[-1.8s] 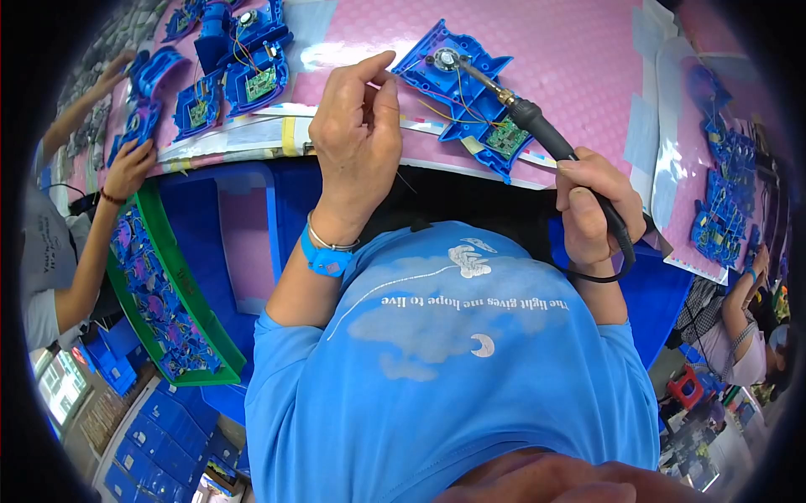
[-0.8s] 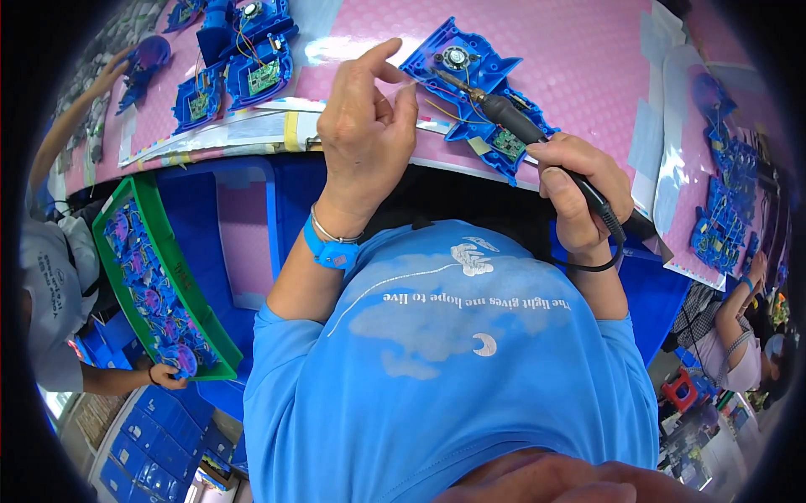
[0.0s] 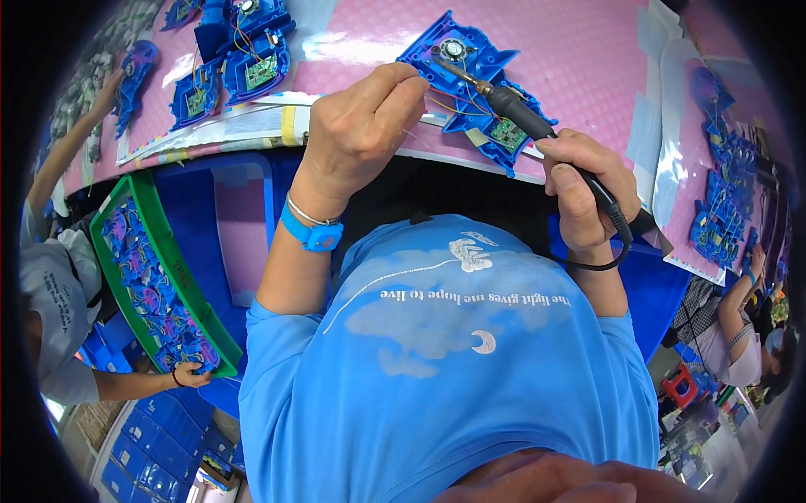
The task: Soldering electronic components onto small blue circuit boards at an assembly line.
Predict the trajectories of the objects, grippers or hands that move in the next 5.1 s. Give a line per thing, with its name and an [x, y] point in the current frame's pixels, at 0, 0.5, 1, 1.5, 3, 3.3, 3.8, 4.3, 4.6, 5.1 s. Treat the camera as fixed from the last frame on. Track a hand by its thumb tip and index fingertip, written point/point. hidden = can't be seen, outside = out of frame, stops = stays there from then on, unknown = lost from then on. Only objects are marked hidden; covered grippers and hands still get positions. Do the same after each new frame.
black soldering iron: [521, 114] [519, 110] [526, 114] [541, 116] [546, 116] [560, 118] [551, 120] [532, 116] [541, 117] [549, 121]
thin solder wire: [411, 133] [417, 135] [416, 126] [433, 157] [442, 132] stops
left hand: [413, 96]/[424, 84] [422, 91]/[424, 82] [420, 91]/[421, 85] [416, 110]/[442, 92] [437, 99]/[447, 82] [425, 102]/[438, 88] [430, 99]/[448, 81] stops
right hand: [555, 170]/[546, 144] [553, 164]/[543, 139] [564, 173]/[550, 137] [575, 179]/[563, 149] [580, 178]/[569, 148] [595, 179]/[586, 150] [584, 177]/[575, 153] [565, 168]/[554, 145] [574, 177]/[566, 148] [584, 183]/[571, 148]

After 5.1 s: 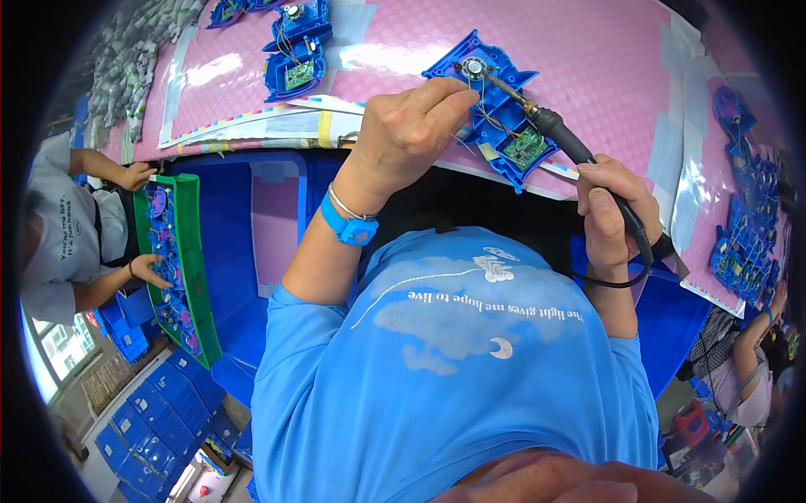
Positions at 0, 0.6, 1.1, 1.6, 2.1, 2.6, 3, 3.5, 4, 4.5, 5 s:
black soldering iron: [563, 136] [615, 131] [619, 139] [604, 126] [622, 99] [685, 152] [668, 118] [439, 12] [364, 28] [360, 14] [330, 31]
blue casing with circuit board and speaker: [495, 111] [502, 104] [318, 42] [253, 57] [253, 57] [253, 57] [253, 57] hidden hidden hidden hidden
blue casing with circuit board and speaker: hidden hidden hidden [738, 254] [738, 254] [738, 254] [700, 169] [542, 43] [462, 33] stops
blue casing with circuit board and speaker: hidden hidden hidden hidden hidden [711, 218] [668, 173] [559, 76] [534, 65] stops
blue casing with circuit board and speaker: hidden hidden hidden hidden hidden [729, 244] [695, 218] [614, 125] [594, 96] stops
blue casing with circuit board and speaker: hidden hidden hidden hidden hidden [751, 260] [736, 246] [670, 130] [639, 83] stops
blue and purple casing with circuit board: hidden hidden hidden [739, 137] [739, 137] [739, 137] [739, 137] [739, 137] [730, 109] [737, 179] [737, 179]
bunch of blue casings with wires: hidden hidden hidden hidden hidden hidden hidden hidden [770, 204] [770, 204] [738, 176]
left hand: [458, 111]/[469, 98] [470, 141]/[498, 126] [284, 59]/[299, 43] [266, 97]/[263, 79] [600, 171]/[606, 156] [660, 189]/[660, 188] [645, 158]/[645, 156] [454, 64]/[458, 61] [385, 77]/[389, 61] [379, 61]/[388, 49] [354, 76]/[361, 63]
right hand: [595, 197]/[584, 163] [645, 192]/[638, 160] [641, 201]/[637, 173] [576, 176]/[594, 148] [751, 206]/[770, 193] [748, 253]/[758, 260] [726, 241]/[740, 246] [656, 134]/[679, 119] [716, 99]/[729, 101] [744, 143]/[751, 141] [762, 177]/[767, 187]

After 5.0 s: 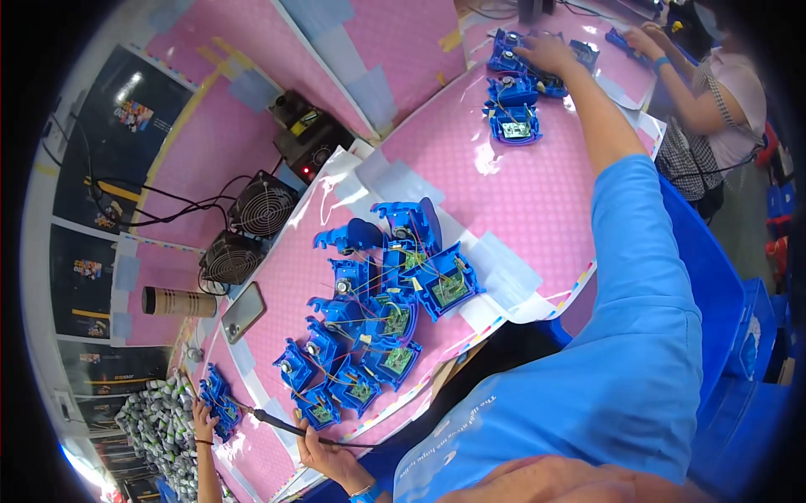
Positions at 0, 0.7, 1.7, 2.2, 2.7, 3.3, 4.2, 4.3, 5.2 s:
black soldering iron: [275, 421] [270, 423] [276, 422] [341, 399] [360, 365] [332, 375] [344, 417] stops
blue casing with circuit board and speaker: [306, 387] [306, 387] [306, 387] [306, 387] [314, 381] [332, 422] stops
bunch of blue casings with wires: [519, 86] [450, 173] [444, 191] stops
left hand: [308, 430]/[304, 419] [302, 434]/[298, 422] [309, 433]/[300, 420] [393, 451]/[379, 436] [315, 391]/[314, 381] [339, 439]/[326, 437] [318, 429]/[299, 424] stops
right hand: [516, 48]/[527, 39] [488, 110]/[483, 113] [530, 158]/[511, 132] [380, 429]/[350, 443] [361, 367]/[342, 361] [374, 402]/[352, 403] [376, 427]/[356, 417] stops

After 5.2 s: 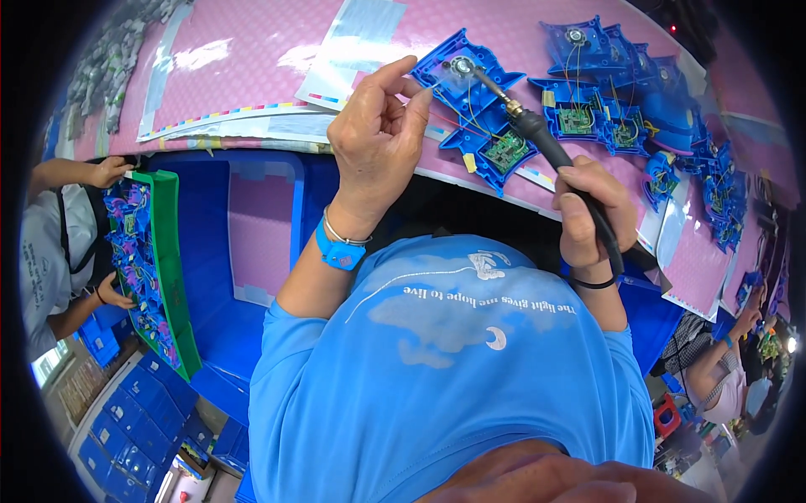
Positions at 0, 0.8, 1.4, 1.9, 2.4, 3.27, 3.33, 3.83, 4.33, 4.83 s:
black soldering iron: [544, 138] [516, 125] [520, 124] [520, 125] [516, 124] [532, 132] stops
thin solder wire: [433, 86] [417, 87] [398, 169] [417, 151] [417, 152] [412, 154] [411, 157] [441, 149] stops
left hand: [422, 95]/[414, 64] [409, 94]/[402, 64] [405, 118]/[418, 108] [424, 103]/[429, 94] [424, 106]/[428, 95] [419, 106]/[427, 94] [419, 106]/[428, 95] [438, 107]/[451, 95] stops
right hand: [567, 197]/[568, 166] [542, 171]/[539, 143] [548, 170]/[545, 141] [549, 172]/[546, 143] [544, 168]/[540, 139] [559, 185]/[558, 157] [562, 187]/[561, 162] [564, 179]/[562, 150] stops

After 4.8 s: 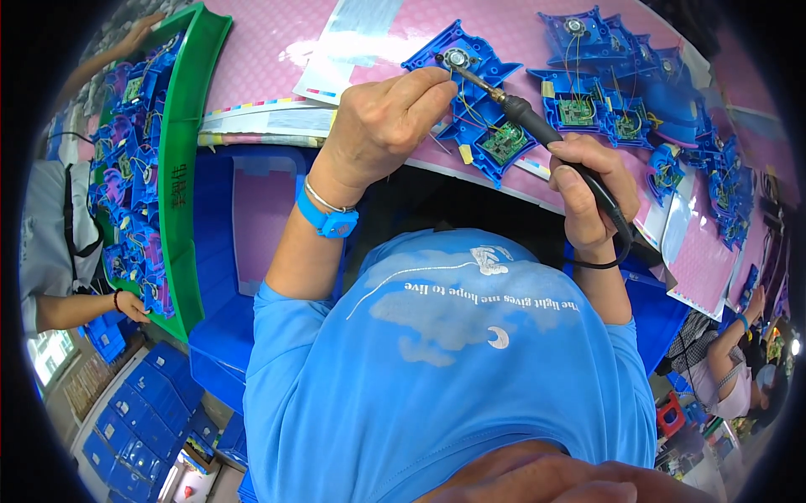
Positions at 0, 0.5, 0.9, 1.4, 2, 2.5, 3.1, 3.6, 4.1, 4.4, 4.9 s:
black soldering iron: [531, 121] [547, 124] [552, 125] [600, 120] [630, 130] [633, 145] [655, 146] [569, 98] [620, 88] [637, 113] [551, 135]
thin solder wire: [440, 142] [439, 142] [438, 141] hidden hidden hidden hidden hidden [492, 115] [425, 84] [440, 78]
blue casing with circuit board and speaker: [477, 102] [477, 102] [477, 102] [485, 100] [148, 89] hidden hidden hidden hidden hidden hidden
blue casing with circuit board and speaker: [574, 70] [574, 70] [574, 70] [574, 70] [574, 70] [574, 70] [544, 77] [491, 102] stops
left hand: [442, 100]/[451, 85] [439, 100]/[446, 87] [441, 101]/[449, 89] [454, 147]/[481, 127] [136, 123]/[138, 101] [232, 101]/[235, 80] [506, 93]/[534, 87] [494, 185]/[480, 62] [447, 118]/[453, 111] [396, 53]/[390, 49] [425, 90]/[420, 93]
right hand: [561, 171]/[560, 143] [574, 182]/[575, 152] [579, 182]/[580, 153] [626, 175]/[626, 147] [657, 184]/[655, 159] [647, 190]/[652, 167] [654, 200]/[661, 174] [522, 159]/[544, 126] [580, 125]/[600, 109] [632, 193]/[638, 149] [576, 195]/[571, 159]

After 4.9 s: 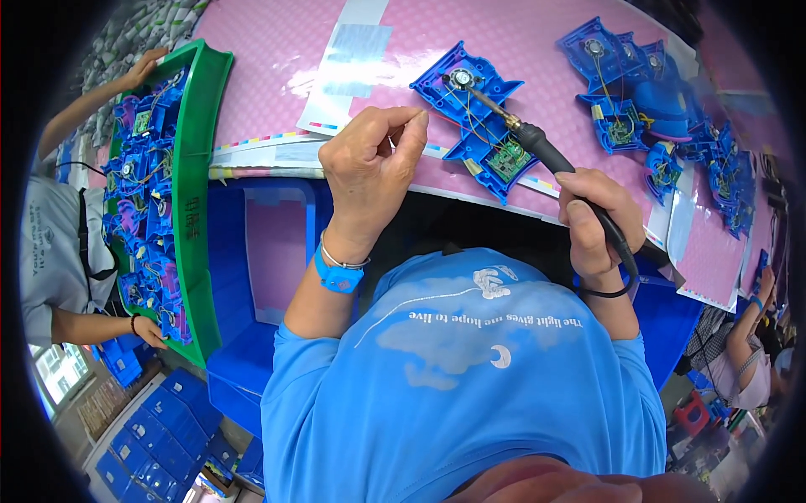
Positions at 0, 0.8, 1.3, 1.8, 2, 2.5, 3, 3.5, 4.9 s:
black soldering iron: [544, 150] [533, 142] [523, 144] [513, 133] [513, 133] [513, 133] [514, 137] hidden [542, 132]
thin solder wire: [433, 104] [438, 101] [422, 100] [425, 100] [425, 102] [428, 122] [431, 141] [433, 134] [435, 126]
left hand: [421, 117]/[415, 121] [428, 115]/[423, 116] [412, 113]/[409, 115] [415, 114]/[412, 115] [415, 114]/[412, 115] [408, 118]/[406, 109] [426, 126]/[433, 112] [428, 121]/[433, 108] [429, 113]/[439, 101]
right hand: [573, 206]/[566, 171] [557, 191]/[551, 163] [557, 200]/[546, 165] [539, 181]/[531, 156] [540, 181]/[531, 156] [545, 181]/[531, 151] [549, 185]/[537, 152] unknown

